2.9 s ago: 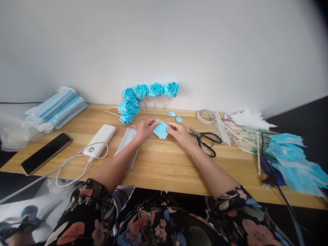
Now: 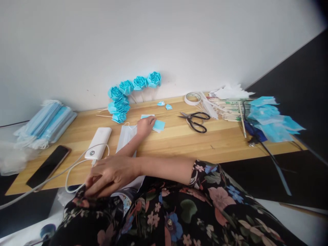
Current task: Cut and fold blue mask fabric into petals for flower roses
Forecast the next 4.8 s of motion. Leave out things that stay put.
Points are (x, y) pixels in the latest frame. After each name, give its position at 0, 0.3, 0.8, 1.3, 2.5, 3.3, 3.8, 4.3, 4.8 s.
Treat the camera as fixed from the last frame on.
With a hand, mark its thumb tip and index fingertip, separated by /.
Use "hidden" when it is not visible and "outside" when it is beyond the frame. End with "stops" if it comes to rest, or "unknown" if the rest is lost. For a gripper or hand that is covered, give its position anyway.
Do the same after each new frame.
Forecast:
blue mask fabric square: (159, 126) (159, 126) (159, 126) (159, 126) (159, 126) (159, 126) (159, 126) (158, 121) (171, 105)
left hand: (154, 119)/(155, 119) (154, 119)/(156, 120) (154, 120)/(156, 120) (154, 120)/(156, 121) (154, 119)/(156, 118) (148, 114)/(149, 107) (154, 119)/(155, 110) (153, 118)/(150, 107) (148, 120)/(150, 118)
right hand: (96, 196)/(86, 198) (96, 197)/(86, 200) (137, 155)/(132, 157) (191, 103)/(191, 102) (190, 99)/(187, 99) unknown

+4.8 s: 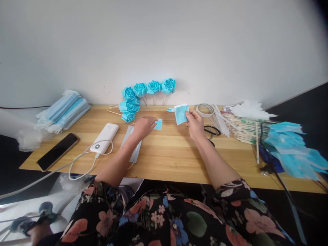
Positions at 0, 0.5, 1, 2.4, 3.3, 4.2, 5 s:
pale blue face mask with ear loops: (131, 142) (131, 142) (135, 143) (131, 144) (130, 138) (144, 134) (154, 131)
blue mask fabric square: (181, 114) (166, 124) (156, 131) (160, 132) (167, 126) (179, 145) (179, 145)
blue mask fabric square: (158, 124) (158, 124) (158, 124) (158, 124) (163, 129) (168, 144) (168, 144)
left hand: (155, 124)/(157, 122) (140, 126)/(144, 124) (132, 137)/(131, 129) (146, 130)/(148, 121) (161, 127)/(164, 118) (145, 123)/(143, 125) (156, 121)/(157, 108)
right hand: (186, 112)/(185, 114) (170, 119)/(167, 115) (158, 132)/(155, 131) (165, 126)/(165, 119) (166, 127)/(163, 115) (160, 134)/(159, 117) (173, 112)/(172, 119)

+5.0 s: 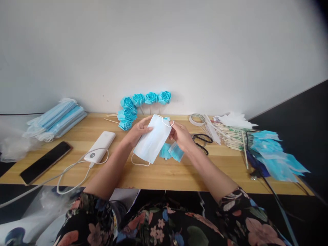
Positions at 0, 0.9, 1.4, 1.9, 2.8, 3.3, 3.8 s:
pale blue face mask with ear loops: (152, 139) (154, 130) (155, 133) (162, 134) (157, 130) (151, 142) (152, 138)
left hand: (154, 129)/(154, 117) (146, 125)/(147, 127) (150, 125)/(152, 129) (161, 138)/(159, 139) (142, 122)/(142, 123) (155, 130)/(153, 135) (150, 126)/(151, 129)
right hand: (169, 121)/(168, 127) (168, 119)/(170, 129) (171, 121)/(170, 109) (173, 119)/(179, 128) (175, 118)/(182, 128) (166, 124)/(161, 131) (159, 129)/(159, 120)

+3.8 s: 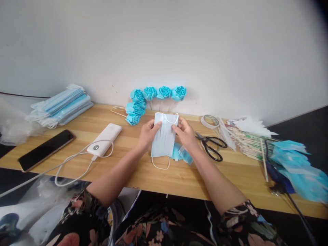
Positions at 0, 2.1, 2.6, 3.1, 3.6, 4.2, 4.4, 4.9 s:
pale blue face mask with ear loops: (164, 135) (167, 129) (168, 129) (168, 128) (164, 125) (165, 138) (165, 141) (170, 125)
left hand: (162, 122)/(162, 125) (150, 113)/(161, 118) (159, 120)/(161, 122) (156, 117)/(158, 120) (155, 115)/(158, 117) (169, 131)/(170, 125) (171, 134)/(170, 133) (153, 117)/(152, 120)
right hand: (172, 126)/(172, 117) (181, 120)/(183, 130) (182, 121)/(183, 132) (184, 120)/(184, 129) (178, 123)/(176, 129) (184, 119)/(181, 111) (172, 130)/(171, 123) (191, 116)/(190, 123)

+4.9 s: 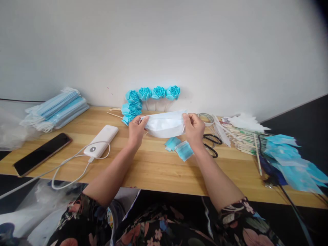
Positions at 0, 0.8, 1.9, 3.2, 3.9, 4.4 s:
pale blue face mask with ear loops: (166, 124) (164, 124) (167, 131) (163, 137) (165, 134) (158, 128)
left hand: (148, 116)/(147, 120) (145, 114)/(146, 118) (167, 131)/(164, 117) (163, 125)/(161, 129) (157, 119)/(155, 129) (148, 116)/(151, 123)
right hand: (184, 114)/(184, 121) (184, 115)/(185, 124) (175, 122)/(179, 130) (185, 112)/(171, 127) (178, 117)/(181, 130) (171, 121)/(167, 129)

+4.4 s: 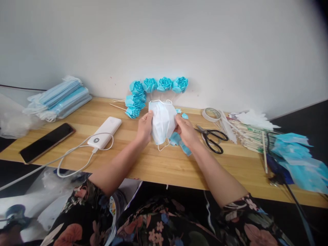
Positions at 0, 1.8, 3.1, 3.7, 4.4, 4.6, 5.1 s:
pale blue face mask with ear loops: (163, 121) (170, 120) (172, 116) (170, 117) stops
left hand: (153, 108)/(156, 116) (156, 111)/(153, 117) (152, 110)/(151, 105) (156, 110)/(155, 108) (155, 108)/(155, 112) stops
right hand: (178, 114)/(172, 123) (188, 109)/(189, 120) (201, 106)/(199, 120) (193, 109)/(195, 121) (193, 110)/(195, 121) (193, 109)/(195, 121) (195, 109)/(194, 120)

